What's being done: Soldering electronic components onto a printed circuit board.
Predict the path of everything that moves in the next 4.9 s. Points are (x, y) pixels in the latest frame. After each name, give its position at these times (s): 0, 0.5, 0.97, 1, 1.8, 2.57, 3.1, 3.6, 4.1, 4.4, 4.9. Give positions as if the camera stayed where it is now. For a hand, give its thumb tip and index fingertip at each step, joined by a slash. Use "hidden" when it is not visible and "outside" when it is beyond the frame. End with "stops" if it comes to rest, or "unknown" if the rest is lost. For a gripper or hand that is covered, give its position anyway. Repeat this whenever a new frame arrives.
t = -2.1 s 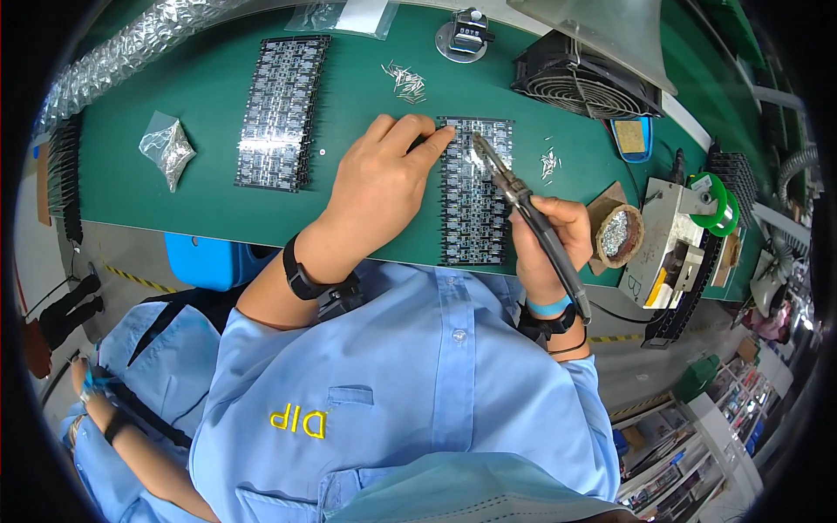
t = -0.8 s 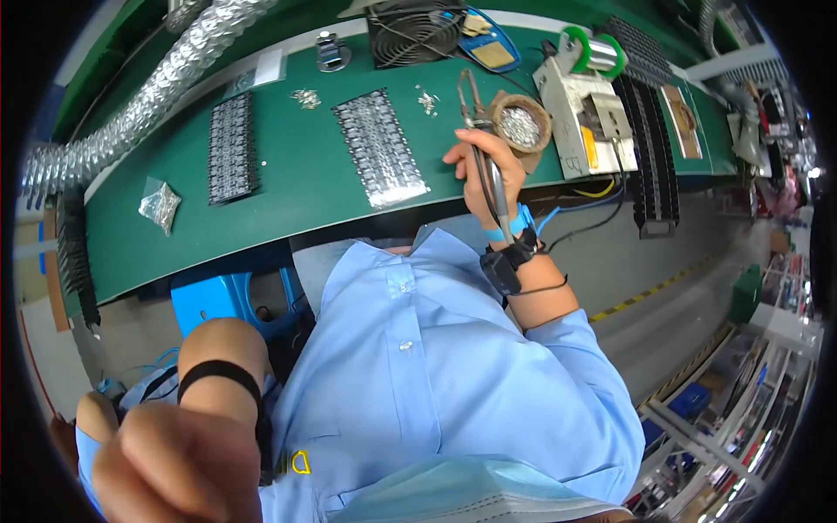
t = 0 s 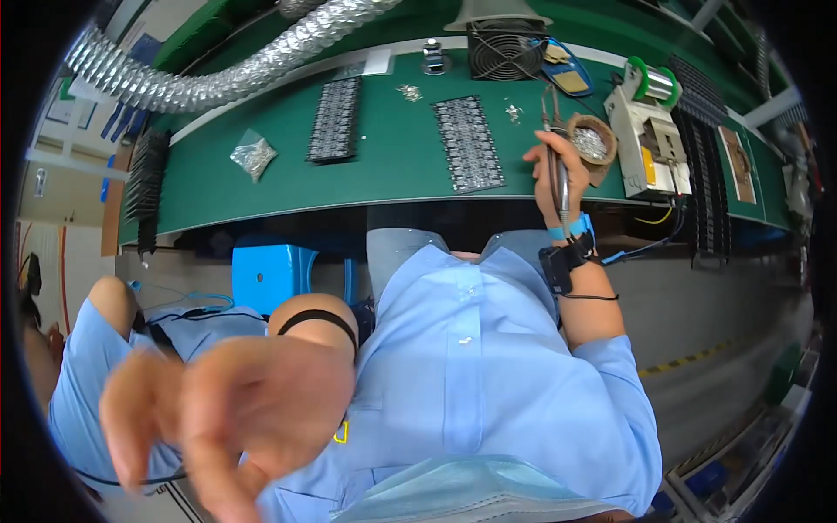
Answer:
soldering iron: (556, 160) (553, 161) (513, 170) (513, 175) (527, 175) (555, 151) (547, 156) (539, 188) (537, 197) (517, 199) (510, 194)
printed circuit board panel: (468, 143) (468, 143) (468, 143) (468, 143) (459, 155) (445, 199) (396, 204) (453, 185) (473, 175) (471, 167) (468, 165)
left hand: outside (240, 468)/(209, 429) (413, 92)/(422, 83) (419, 95)/(425, 86) (430, 108)/(422, 112) (372, 206)/(367, 215) (344, 231)/(344, 237) (421, 237)/(422, 243) (454, 232)/(458, 236) (427, 252)/(423, 244) (432, 225)/(428, 190)
right hand: (543, 145)/(536, 130) (540, 149)/(533, 136) (496, 194)/(500, 175) (495, 199)/(498, 179) (499, 209)/(507, 183) (516, 205)/(533, 157) (509, 205)/(527, 163) (510, 213)/(520, 195) (504, 226)/(517, 202) (487, 240)/(500, 210) (481, 232)/(493, 201)

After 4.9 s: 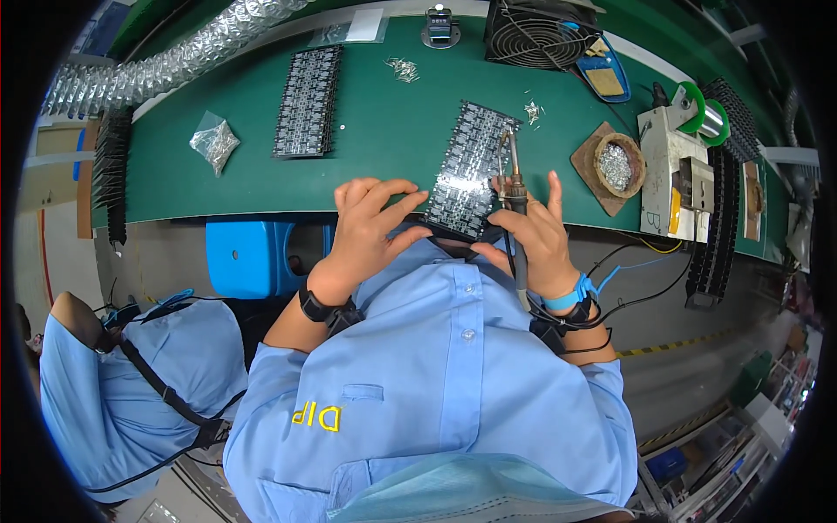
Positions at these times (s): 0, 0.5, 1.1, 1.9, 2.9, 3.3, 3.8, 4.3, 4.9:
soldering iron: (517, 209) (544, 209) (535, 274) (521, 280) (522, 275) (555, 271) (628, 247) (528, 265) (525, 261)
printed circuit board panel: (472, 170) (478, 153) stops
left hand: (423, 233)/(421, 195) (447, 221)/(442, 192) (450, 227)/(459, 207) (442, 222)/(461, 210) unknown
right hand: (478, 247)/(497, 217) (503, 246)/(520, 202) (519, 315)/(534, 263) (508, 278)/(523, 266) (509, 275)/(523, 262) (543, 269)/(560, 262) (622, 236)/(638, 231) (517, 266)/(531, 254) (513, 263)/(526, 248)

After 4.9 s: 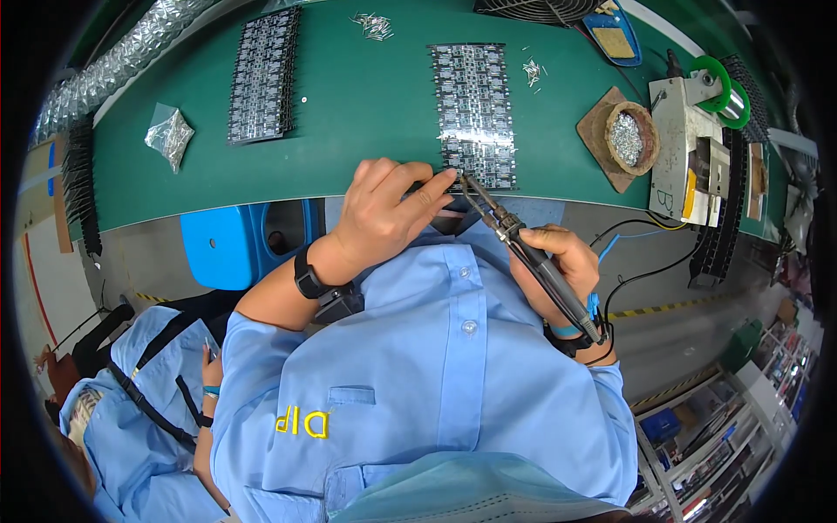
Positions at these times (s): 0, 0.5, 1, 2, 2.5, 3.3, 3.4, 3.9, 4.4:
soldering iron: (524, 245) (541, 247) (638, 235) (523, 233) (524, 230) (617, 241) (568, 230) (523, 217) (525, 217)
left hand: (438, 200)/(452, 174) (439, 200)/(453, 173) (439, 200)/(451, 173) (431, 180)/(449, 158) (433, 179)/(452, 158) (434, 171)/(448, 147) stops
right hand: (510, 245)/(526, 231) (521, 250)/(536, 237) (630, 215)/(646, 205) (509, 229)/(522, 215) (510, 229)/(524, 214) (599, 225)/(624, 217) (551, 228)/(573, 211) (511, 218)/(522, 201) (512, 220)/(525, 201)

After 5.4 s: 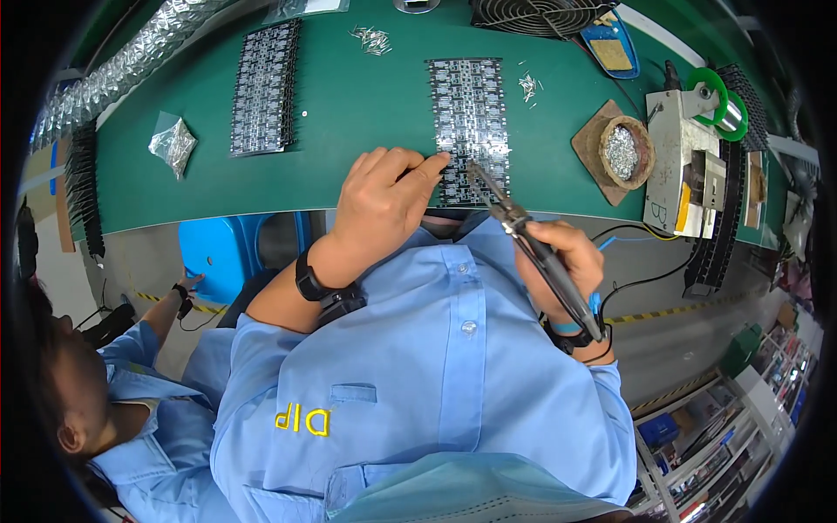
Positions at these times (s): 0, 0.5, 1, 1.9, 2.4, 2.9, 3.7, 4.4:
soldering iron: (531, 242) (517, 233) (620, 245) (519, 222) (515, 219) (516, 220) (603, 243) (517, 203)
left hand: (429, 177)/(446, 157) (430, 178)/(447, 158) (431, 177)/(448, 157) (427, 165)/(444, 144) (427, 166)/(445, 142) (427, 166)/(445, 143) (426, 157)/(442, 134) (425, 157)/(442, 132)
right hand: (521, 237)/(537, 222) (506, 230)/(517, 217) (621, 233)/(642, 228) (504, 220)/(518, 205) (503, 216)/(513, 200) (503, 219)/(514, 204) (585, 229)/(610, 222) (504, 204)/(516, 186)

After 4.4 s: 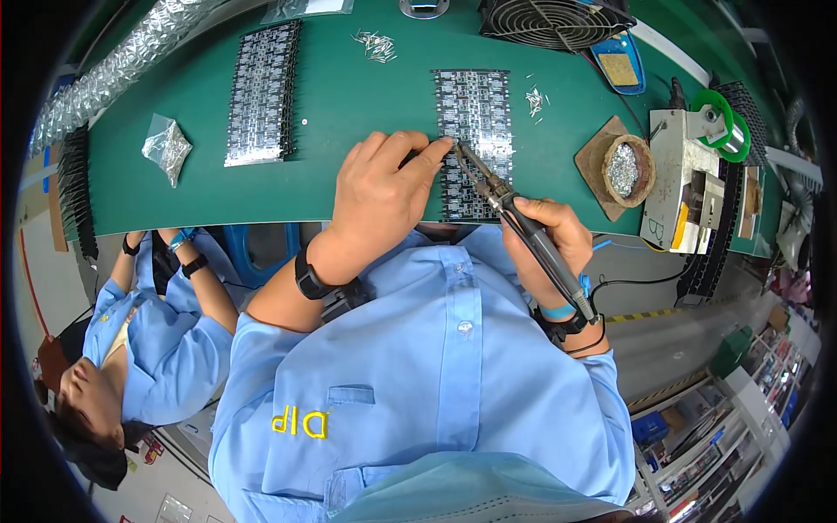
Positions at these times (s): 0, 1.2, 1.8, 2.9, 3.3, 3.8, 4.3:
soldering iron: (518, 218) (520, 220) (615, 257) (518, 208) (519, 206) (543, 207) (526, 195)
left hand: (426, 169)/(445, 144) (428, 167)/(445, 145) (428, 166)/(445, 143) (424, 157)/(444, 131) (425, 159)/(444, 132) (428, 158)/(446, 133) (424, 145)/(446, 119)
right hand: (505, 218)/(518, 201) (505, 220)/(523, 205) (608, 244)/(625, 243) (504, 211)/(519, 193) (505, 210)/(520, 190) (526, 214)/(552, 197) (510, 199)/(532, 183)

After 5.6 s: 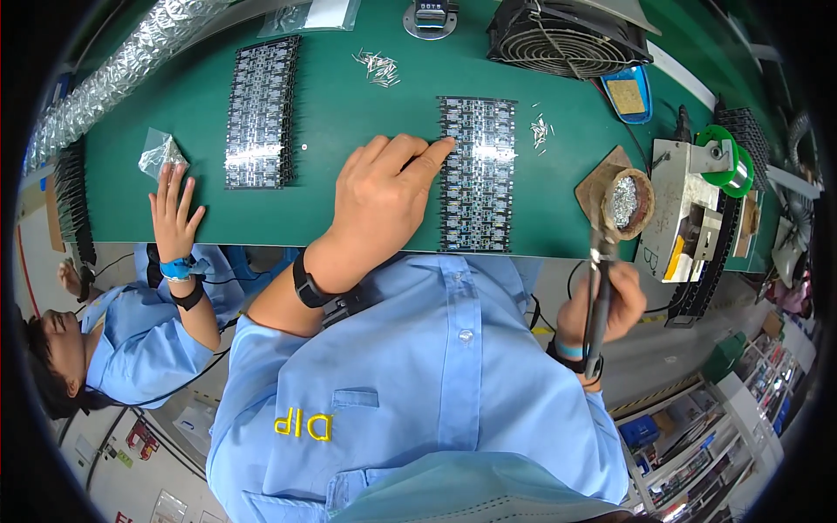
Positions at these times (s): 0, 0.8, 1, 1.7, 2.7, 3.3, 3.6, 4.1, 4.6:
soldering iron: (602, 277) (524, 225) (521, 222) (599, 273) (525, 211) (520, 205) (521, 205) (547, 222) (608, 288)
left hand: (424, 169)/(447, 144) (426, 166)/(448, 144) (426, 167)/(450, 144) (424, 167)/(450, 144) (422, 158)/(447, 131) (422, 155)/(449, 128) (422, 156)/(449, 126) (422, 159)/(449, 130) (419, 151)/(447, 125)
right hand: (588, 269)/(614, 273) (509, 230)/(529, 216) (504, 226)/(524, 211) (578, 261)/(602, 262) (508, 214)/(529, 199) (504, 212)/(525, 196) (507, 211)/(527, 196) (529, 225)/(555, 212) (602, 280)/(620, 287)

